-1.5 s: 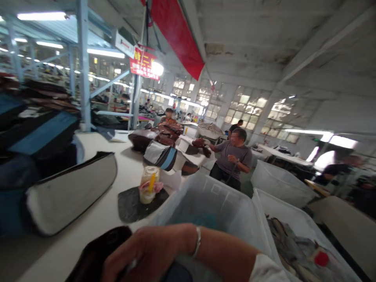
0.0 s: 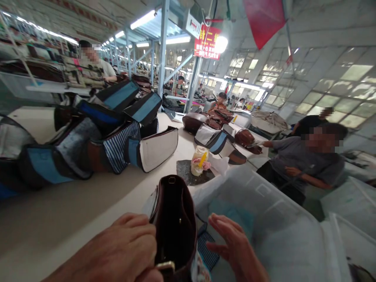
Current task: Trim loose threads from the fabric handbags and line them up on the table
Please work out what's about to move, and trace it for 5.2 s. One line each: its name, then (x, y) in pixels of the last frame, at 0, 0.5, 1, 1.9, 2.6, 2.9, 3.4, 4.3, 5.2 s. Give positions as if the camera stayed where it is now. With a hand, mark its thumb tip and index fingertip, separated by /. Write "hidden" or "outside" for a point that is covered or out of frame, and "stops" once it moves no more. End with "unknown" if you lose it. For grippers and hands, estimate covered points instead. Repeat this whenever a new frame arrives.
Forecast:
black handbag with blue stripe and pale side panel: hidden hidden (240, 106) (233, 140) stops
black handbag with blue stripe and cream side panel: (154, 150) (154, 150) (154, 150) (131, 198) (131, 271) outside (165, 281) (166, 271) (165, 271)

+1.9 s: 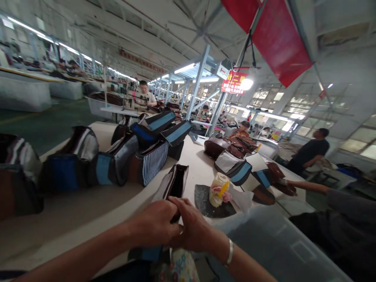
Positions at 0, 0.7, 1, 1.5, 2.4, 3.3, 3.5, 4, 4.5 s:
black handbag with blue stripe and cream side panel: (163, 211) outside outside outside outside outside outside outside outside
left hand: (179, 219)/(177, 220) (170, 259)/(177, 248) outside (216, 277)/(206, 276) (208, 263)/(205, 268) (205, 251)/(199, 260) (202, 251)/(201, 264) (214, 278)/outside (197, 255)/(193, 263)
right hand: (168, 243)/(171, 198) (199, 256)/(203, 246) outside/(212, 279) (232, 281)/(223, 251) (218, 265)/(220, 262) (216, 254)/(214, 255) (218, 260)/(212, 266) outside (227, 269)/(236, 269)

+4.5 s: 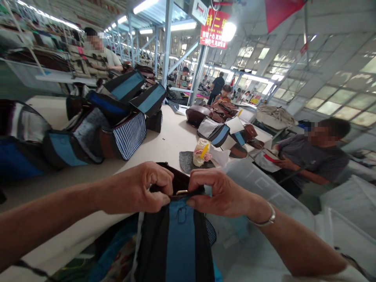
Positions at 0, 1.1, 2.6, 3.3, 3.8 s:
black handbag with blue stripe and cream side panel: (175, 233) (124, 243) (131, 235) (134, 237) (142, 241)
left hand: (163, 201)/(158, 207) (141, 192)/(133, 204) (140, 197)/(136, 204) (152, 196)/(134, 208) (156, 205)/(141, 215)
right hand: (188, 204)/(195, 203) (143, 188)/(149, 190) (144, 197)/(148, 190) (158, 200)/(152, 203) (157, 203)/(171, 207)

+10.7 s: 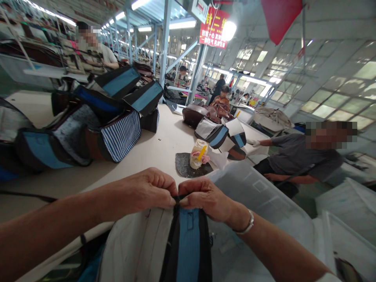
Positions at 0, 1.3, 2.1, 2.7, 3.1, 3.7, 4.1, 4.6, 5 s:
black handbag with blue stripe and cream side panel: (162, 241) (162, 244) (161, 255) (150, 259) (142, 259) (142, 264) (142, 260) (146, 254) (150, 237)
left hand: (176, 206)/(171, 208) (165, 200)/(166, 207) (181, 217)/(172, 225) (138, 206)/(133, 215) (131, 215)/(159, 208) (161, 217)/(159, 220) (161, 218)/(161, 219) (167, 211)/(161, 215) (164, 203)/(162, 207)
right hand: (181, 207)/(182, 206) (181, 201)/(179, 202) (195, 218)/(189, 209) (179, 214)/(180, 208) (171, 213)/(170, 211) (171, 216)/(172, 208) (168, 217)/(173, 206) (172, 210)/(174, 204) (169, 207)/(175, 199)

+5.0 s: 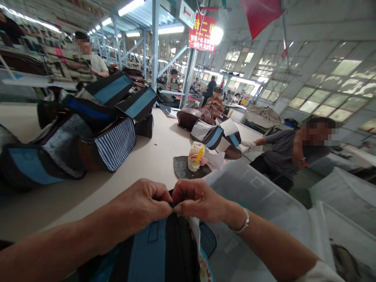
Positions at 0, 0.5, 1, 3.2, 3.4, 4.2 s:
black handbag with blue stripe and cream side panel: (156, 247) (158, 246) (159, 246) hidden (180, 225) (172, 247)

